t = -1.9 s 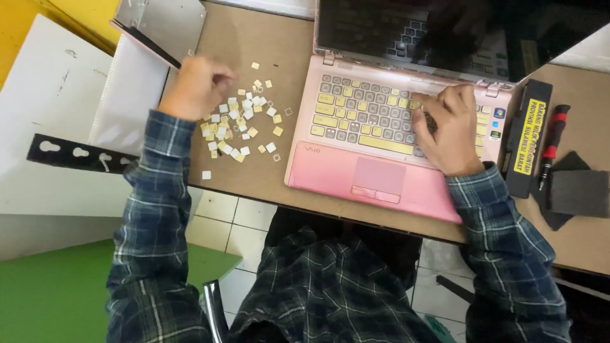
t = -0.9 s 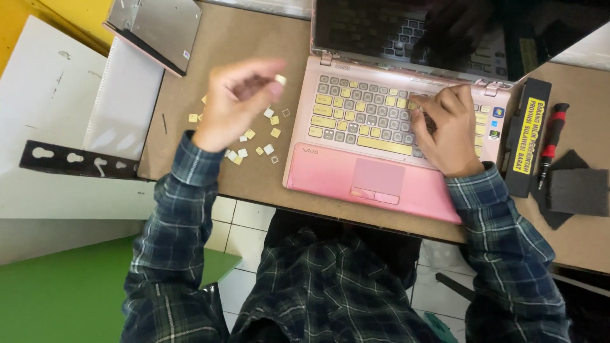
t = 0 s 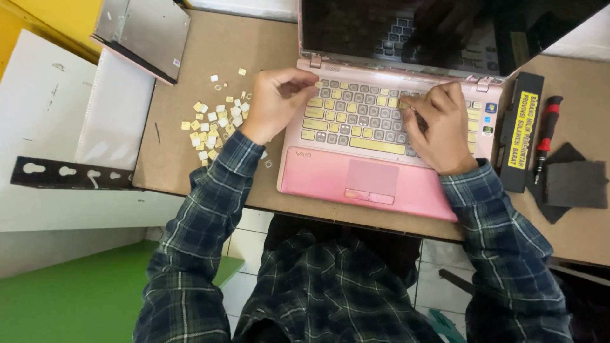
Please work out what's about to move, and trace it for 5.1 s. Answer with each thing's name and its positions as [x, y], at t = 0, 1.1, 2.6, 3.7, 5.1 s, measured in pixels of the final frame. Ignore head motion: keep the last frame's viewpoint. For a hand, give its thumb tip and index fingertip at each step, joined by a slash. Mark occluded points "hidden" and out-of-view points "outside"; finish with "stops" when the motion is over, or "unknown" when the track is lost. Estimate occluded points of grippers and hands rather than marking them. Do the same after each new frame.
left hand: [317, 90]/[319, 78] [312, 83]/[316, 80] [304, 91]/[314, 83] [310, 89]/[312, 85] [302, 88]/[311, 83]
right hand: [407, 109]/[401, 101] [393, 108]/[386, 96] [318, 108]/[318, 86] [327, 107]/[317, 87] [345, 85]/[332, 71]

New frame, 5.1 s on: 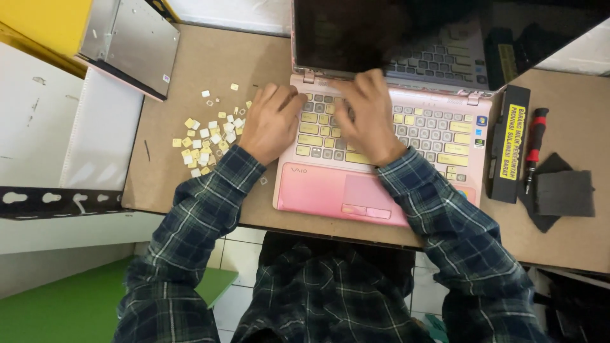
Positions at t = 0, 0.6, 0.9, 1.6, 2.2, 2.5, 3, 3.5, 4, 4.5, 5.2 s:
small yellow keycap: hidden hidden [222, 114] [315, 129] [341, 138] [337, 91] [372, 103] stops
left hand: [296, 104]/[306, 98] [241, 91]/[253, 60] [216, 117]/[221, 110] [317, 144]/[318, 129] [340, 139]/[337, 135] [336, 95]/[343, 78] [366, 106]/[372, 103] [362, 119]/[363, 114] [364, 119]/[363, 111] stops
right hand: [340, 101]/[327, 87] [399, 103]/[384, 94] [421, 117]/[410, 109] [417, 119]/[405, 114] [416, 119]/[403, 115] [413, 120]/[406, 113] [411, 120]/[404, 114] [397, 126]/[388, 115] [376, 130]/[372, 108] [374, 130]/[372, 109] [379, 129]/[374, 112]

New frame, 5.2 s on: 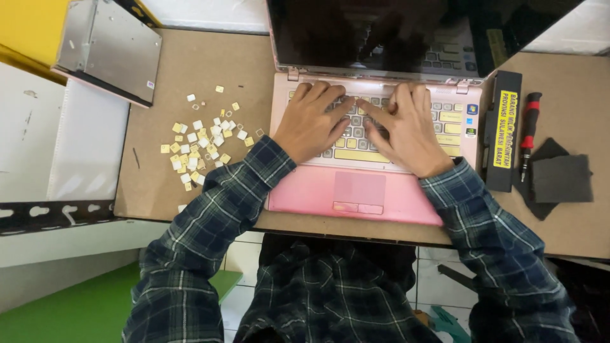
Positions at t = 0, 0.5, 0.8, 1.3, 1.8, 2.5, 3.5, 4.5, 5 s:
small yellow keycap: [235, 106] [235, 106] [235, 106] [235, 106] [233, 106] [423, 68] [424, 73] [400, 100] [403, 100]
left hand: [350, 119]/[351, 104] [349, 115]/[350, 104] [354, 119]/[352, 102] [323, 98]/[321, 95] [235, 106]/[236, 107] [420, 68]/[428, 57] [424, 82]/[433, 62] [388, 109]/[394, 103] [393, 110]/[400, 107]
right hand: [366, 124]/[360, 107] [364, 124]/[358, 104] [365, 124]/[360, 104] [360, 129]/[357, 106] [424, 94]/[410, 79] [428, 96]/[412, 88] [430, 92]/[428, 70] [428, 92]/[419, 85] [417, 108]/[406, 106]

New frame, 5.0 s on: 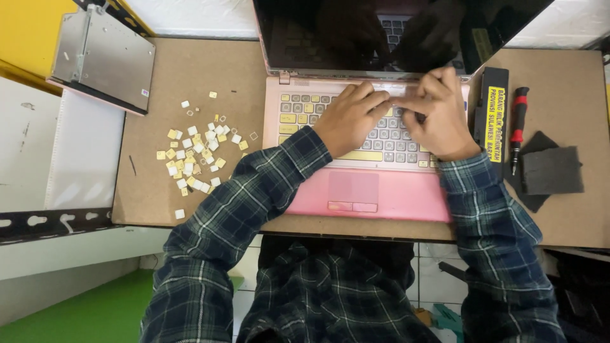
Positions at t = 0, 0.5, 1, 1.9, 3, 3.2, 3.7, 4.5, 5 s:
left hand: [381, 111]/[388, 107] [379, 109]/[384, 106] [372, 111]/[383, 105] [376, 115]/[386, 105] [375, 112]/[385, 106] [374, 110]/[385, 104] [372, 113]/[384, 104] stops

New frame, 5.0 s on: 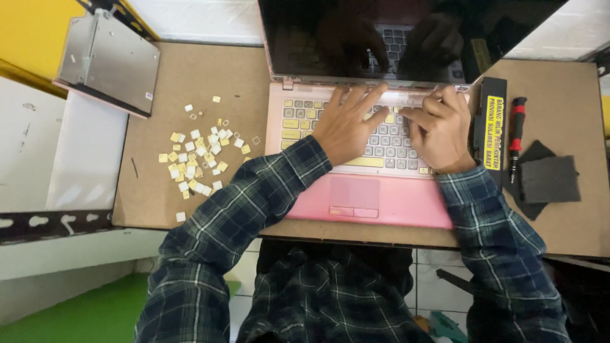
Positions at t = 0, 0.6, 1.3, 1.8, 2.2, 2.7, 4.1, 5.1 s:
small yellow keycap: [216, 99] [216, 99] [273, 103] [321, 142] [299, 98] [308, 102] stops
left hand: [370, 120]/[384, 112] [193, 78]/[209, 78] [271, 106]/[274, 95] [315, 147]/[329, 134] [297, 104]/[305, 92] [306, 100]/[308, 98] [303, 97]/[310, 81] [296, 104]/[311, 86]
right hand: [411, 112]/[401, 117] [413, 113]/[402, 105] [409, 115]/[401, 110] [412, 116]/[401, 115] [412, 117]/[400, 113] [408, 113]/[400, 109] [322, 119]/[310, 103] [321, 124]/[316, 109]

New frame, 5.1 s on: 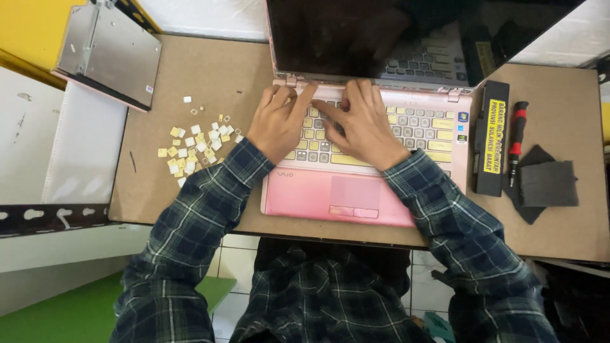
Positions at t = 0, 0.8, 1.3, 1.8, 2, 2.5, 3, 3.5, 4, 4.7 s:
small pale keycap: hidden hidden hidden hidden hidden hidden [197, 129] [202, 126] [204, 126] [361, 119]
left hand: [299, 102]/[315, 84] [302, 106]/[320, 92] [300, 105]/[318, 93] [300, 105]/[317, 89] [303, 105]/[320, 94] [228, 105]/[237, 93] [204, 140]/[202, 126] [203, 139]/[204, 126] [206, 132]/[204, 125] [357, 125]/[362, 115]
right hand: [323, 122]/[318, 107] [331, 114]/[326, 106] [326, 119]/[321, 110] [327, 118]/[324, 110] [327, 117]/[324, 110] [333, 110]/[327, 94] [337, 111]/[330, 104] [338, 113]/[330, 106] [338, 112]/[329, 106] [413, 107]/[408, 95]

